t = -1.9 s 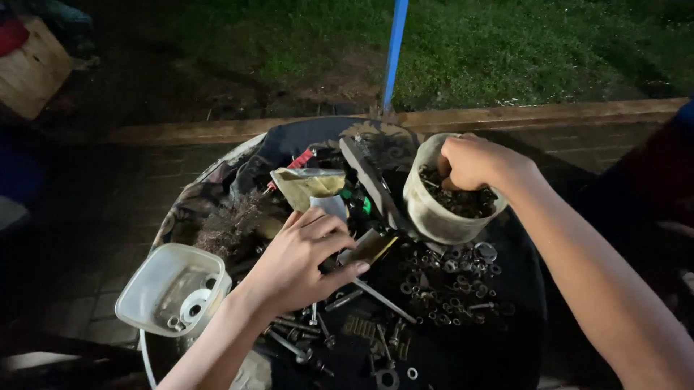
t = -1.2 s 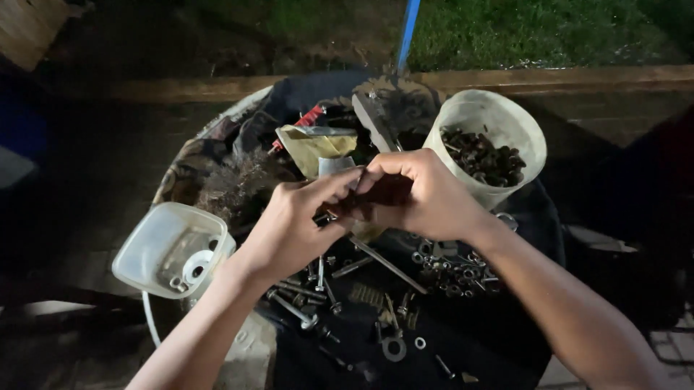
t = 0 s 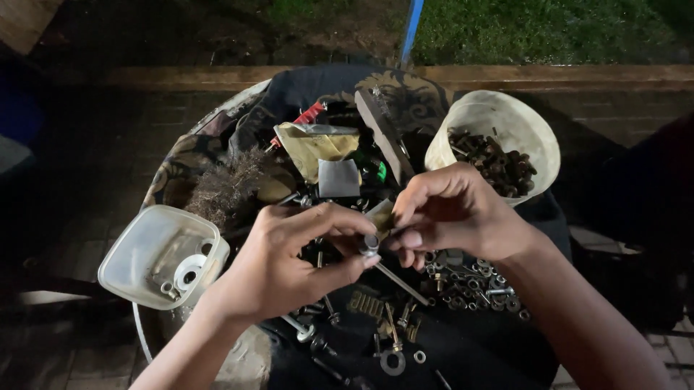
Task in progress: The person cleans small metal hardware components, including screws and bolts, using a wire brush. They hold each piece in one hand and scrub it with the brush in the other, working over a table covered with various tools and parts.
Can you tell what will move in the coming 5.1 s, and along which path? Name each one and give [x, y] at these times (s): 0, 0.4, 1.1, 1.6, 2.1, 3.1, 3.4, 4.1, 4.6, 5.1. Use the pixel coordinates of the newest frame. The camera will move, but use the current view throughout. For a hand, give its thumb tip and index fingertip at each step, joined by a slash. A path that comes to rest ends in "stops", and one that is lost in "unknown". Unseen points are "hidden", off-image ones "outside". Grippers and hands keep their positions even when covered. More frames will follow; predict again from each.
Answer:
short bolt with silver head: [370, 245] [370, 253] [377, 244] [378, 243] [385, 243] [381, 251] [382, 246] [383, 248] [383, 252] [392, 266]
small dark scrap of sandpaper: [395, 236] [395, 239] [396, 233] [388, 235] [396, 234] [394, 250] hidden hidden hidden [410, 225]
left hand: [370, 261]/[375, 235] [376, 269]/[371, 241] [380, 268]/[386, 233] [389, 263]/[380, 257] [390, 261]/[388, 252] [378, 253]/[375, 241] [375, 255]/[377, 240] [383, 257]/[383, 241] [384, 259]/[384, 240] [388, 263]/[383, 258]
right hand: [404, 246]/[396, 231] [406, 256]/[397, 224] [407, 239]/[405, 233] [399, 247]/[388, 233] [400, 236]/[399, 232] [388, 257]/[402, 262] [391, 242]/[413, 243] [391, 242]/[420, 248] [384, 260]/[420, 257] [404, 221]/[412, 222]

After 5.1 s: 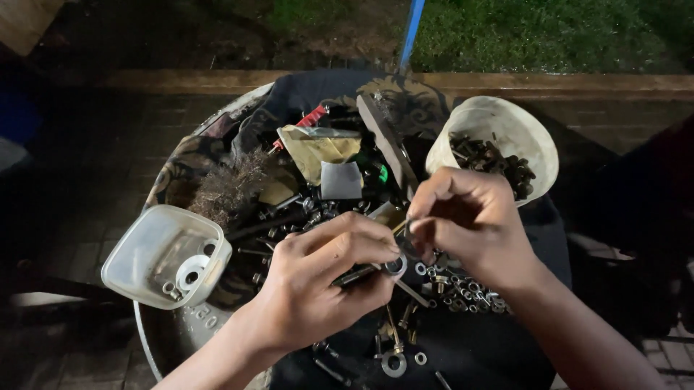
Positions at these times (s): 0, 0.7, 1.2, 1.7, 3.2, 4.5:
short bolt with silver head: [396, 265] [390, 260] [390, 259] [392, 260] [396, 265] [389, 251]
small dark scrap of sandpaper: [413, 226] [403, 253] hidden hidden [405, 220] hidden
left hand: [392, 263]/[388, 258] [385, 259]/[379, 255] [389, 261]/[381, 258] [392, 267]/[382, 257] [390, 262]/[384, 265] [374, 244]/[392, 235]
right hand: [407, 222]/[416, 223] [403, 262]/[424, 254] [394, 264]/[426, 264] [403, 263]/[435, 258] [407, 216]/[419, 224] [404, 254]/[404, 245]

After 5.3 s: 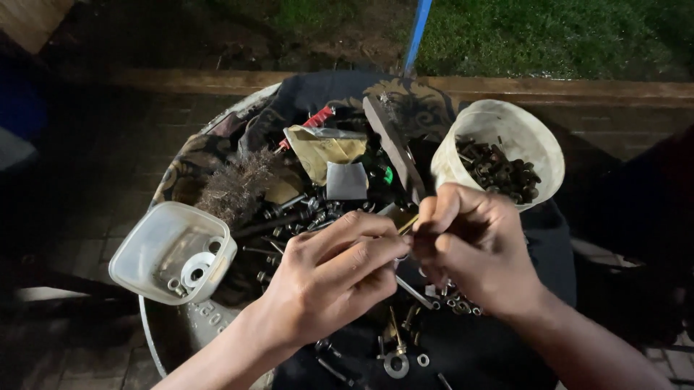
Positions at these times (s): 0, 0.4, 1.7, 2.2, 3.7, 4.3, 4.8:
short bolt with silver head: [402, 256] [404, 258] [394, 255] [396, 260] [385, 239] [399, 249] [398, 250]
left hand: [385, 247]/[402, 244] [391, 252]/[405, 245] [377, 245]/[408, 240] [388, 249]/[392, 243] [379, 239]/[368, 238] [393, 250]/[382, 253] [389, 245]/[400, 241]
right hand: [414, 240]/[439, 245] [418, 243]/[439, 241] [412, 255]/[419, 237] [410, 255]/[415, 246] [402, 259]/[413, 251] [411, 245]/[431, 244] [406, 252]/[425, 253]

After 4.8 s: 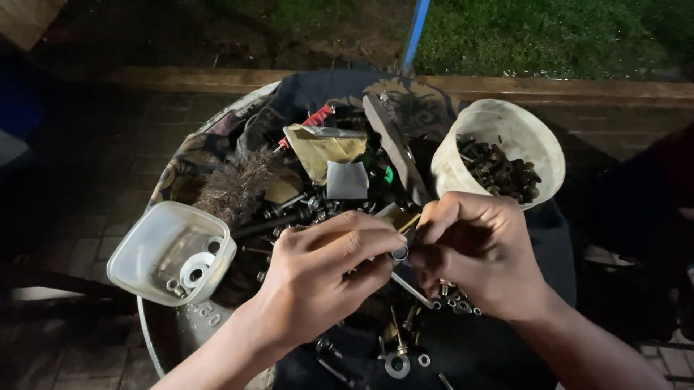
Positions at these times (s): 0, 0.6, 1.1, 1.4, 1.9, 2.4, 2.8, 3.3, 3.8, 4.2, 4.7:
short bolt with silver head: [399, 252] [399, 255] [392, 247] [389, 247] [385, 247] [386, 246] [391, 257] [394, 256] [391, 251] stops
left hand: [390, 247]/[402, 244] [396, 256]/[402, 244] [389, 252]/[392, 241] [387, 254]/[391, 242] [382, 251]/[386, 238] [382, 253]/[384, 242] [390, 256]/[395, 246] [391, 261]/[404, 237] stops
right hand: [407, 255]/[426, 256] [407, 257]/[428, 254] [395, 260]/[407, 258] [403, 248]/[422, 240] [388, 257]/[418, 252] [413, 238]/[428, 239] [416, 236]/[433, 234] [411, 250]/[421, 250] [405, 244]/[442, 228] [410, 239]/[436, 235] [405, 235]/[438, 232]

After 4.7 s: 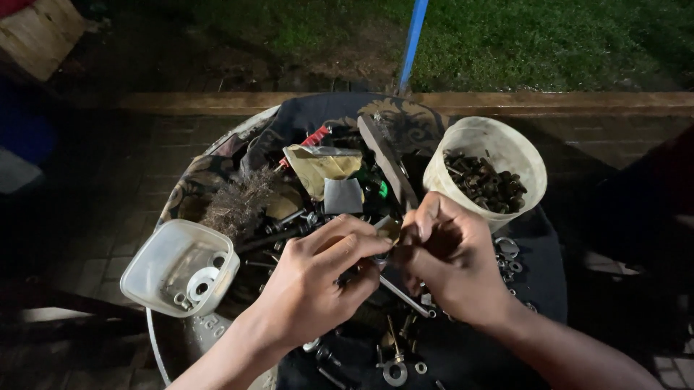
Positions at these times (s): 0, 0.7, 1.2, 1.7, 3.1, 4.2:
left hand: [378, 264]/[388, 245] [377, 269]/[391, 246] [378, 259]/[394, 227] [379, 266]/[388, 242] [372, 267]/[383, 245] [375, 273]/[386, 254]
right hand: [393, 245]/[423, 242] [388, 254]/[420, 253] [398, 249]/[405, 231] [394, 250]/[398, 243] [392, 251]/[392, 235] [386, 263]/[397, 259]

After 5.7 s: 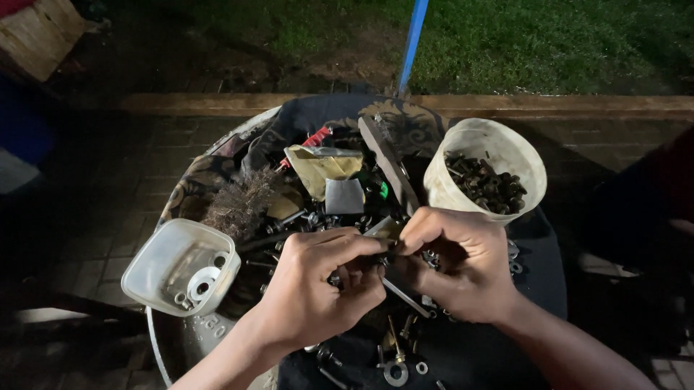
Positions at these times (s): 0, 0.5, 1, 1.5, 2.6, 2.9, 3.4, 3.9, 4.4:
short bolt with silver head: [385, 259] [387, 260] [387, 260] [386, 261] [383, 267] [378, 260] [384, 264] [385, 270] [390, 279]
small dark scrap of sandpaper: [394, 248] [395, 250] [396, 250] [398, 253] [399, 256] [402, 249] [407, 251] [399, 264] [401, 268]
left hand: [379, 271]/[389, 250] [378, 273]/[390, 251] [380, 274]/[389, 253] [380, 273]/[389, 247] [380, 279]/[363, 252] [372, 277]/[368, 251] [372, 281]/[388, 243] [380, 292]/[382, 256] [380, 298]/[359, 285]
right hand: [389, 261]/[400, 258] [392, 265]/[404, 262] [389, 269]/[403, 262] [396, 268]/[412, 260] [398, 271]/[427, 266] [410, 259]/[438, 253] [406, 258]/[440, 254] [396, 275]/[426, 272] [402, 281]/[431, 270]

